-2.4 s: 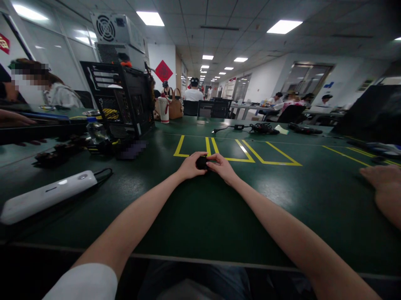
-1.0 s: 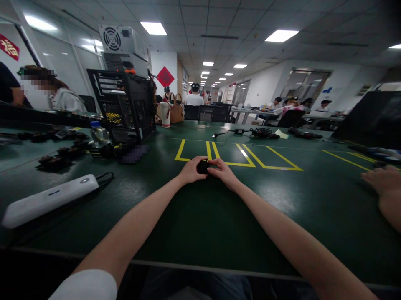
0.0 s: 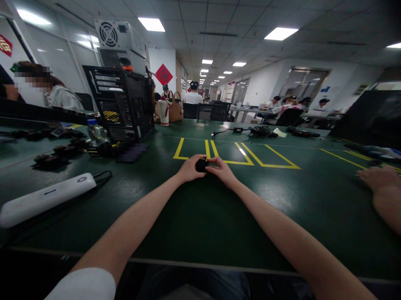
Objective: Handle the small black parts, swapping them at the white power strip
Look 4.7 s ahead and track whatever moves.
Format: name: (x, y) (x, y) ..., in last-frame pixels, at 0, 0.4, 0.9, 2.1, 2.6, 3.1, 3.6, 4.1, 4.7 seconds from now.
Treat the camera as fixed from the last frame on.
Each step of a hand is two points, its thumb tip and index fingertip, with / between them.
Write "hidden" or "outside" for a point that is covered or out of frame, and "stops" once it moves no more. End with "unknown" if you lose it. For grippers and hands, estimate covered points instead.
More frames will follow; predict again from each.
small black plastic part: (201, 165) (202, 165) (202, 165) (201, 165) (201, 165) (202, 165) (203, 166) (202, 166) (208, 219)
left hand: (205, 173)/(208, 157) (205, 173)/(208, 157) (205, 173)/(208, 157) (205, 173)/(208, 157) (205, 173)/(208, 157) (205, 173)/(207, 157) (204, 170)/(201, 158) (205, 173)/(201, 158) (205, 234)/(210, 197)
right hand: (208, 169)/(209, 161) (207, 170)/(208, 161) (207, 170)/(207, 160) (207, 170)/(209, 162) (207, 171)/(209, 163) (208, 171)/(210, 162) (208, 173)/(210, 163) (205, 175)/(205, 163) (220, 237)/(215, 209)

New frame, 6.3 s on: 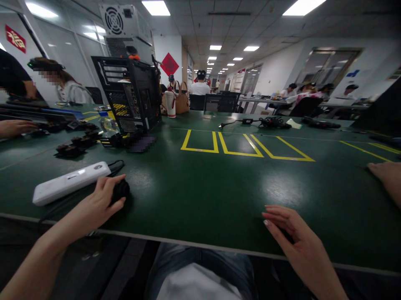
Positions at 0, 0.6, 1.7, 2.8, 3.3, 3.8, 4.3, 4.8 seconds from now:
small black plastic part: (120, 191) (206, 161) stops
left hand: (124, 195)/(124, 176) (209, 167)/(210, 152) (212, 166)/(216, 149) (213, 172)/(218, 153) stops
right hand: (267, 222)/(267, 210) (214, 165)/(213, 161) (214, 162)/(212, 155) (215, 165)/(215, 157) (215, 163)/(216, 157) (214, 167)/(215, 158) (214, 166)/(214, 158) (215, 162)/(214, 156)

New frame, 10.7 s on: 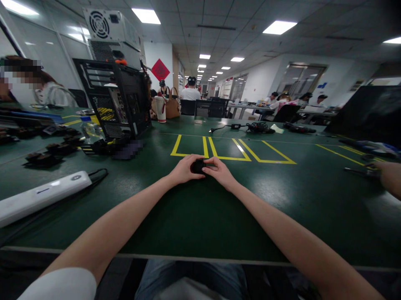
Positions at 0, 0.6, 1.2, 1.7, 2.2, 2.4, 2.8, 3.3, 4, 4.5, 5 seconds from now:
small black plastic part: (198, 167) (198, 167) (198, 167) (198, 167) (198, 167) (198, 167) (198, 167) (198, 167) (198, 166) (195, 167) (190, 168)
right hand: (205, 170)/(205, 164) (205, 169)/(205, 164) (205, 169)/(205, 162) (205, 169)/(205, 163) (205, 170)/(205, 163) (205, 171)/(204, 163) (205, 168)/(205, 162) (205, 169)/(204, 162) (204, 170)/(205, 164) (202, 174)/(203, 164) (198, 175)/(197, 165)

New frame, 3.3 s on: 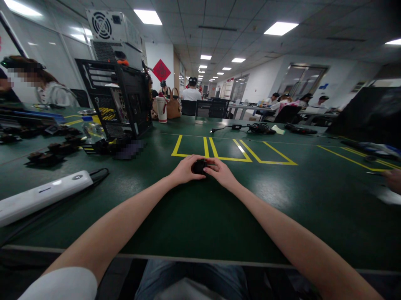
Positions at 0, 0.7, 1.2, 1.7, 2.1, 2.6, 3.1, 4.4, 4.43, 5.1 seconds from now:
left hand: (205, 177)/(206, 159) (204, 177)/(206, 158) (202, 177)/(203, 159) (197, 180)/(199, 160) (198, 179)/(199, 159) (197, 177)/(199, 158) (197, 175)/(199, 155) (196, 176)/(199, 157) stops
right hand: (206, 170)/(205, 162) (205, 170)/(206, 164) (203, 175)/(204, 164) (199, 176)/(198, 165) (199, 171)/(198, 164) (200, 169)/(198, 162) (201, 165)/(199, 161) (199, 168)/(198, 160) (199, 168)/(198, 160) (200, 172)/(198, 163)

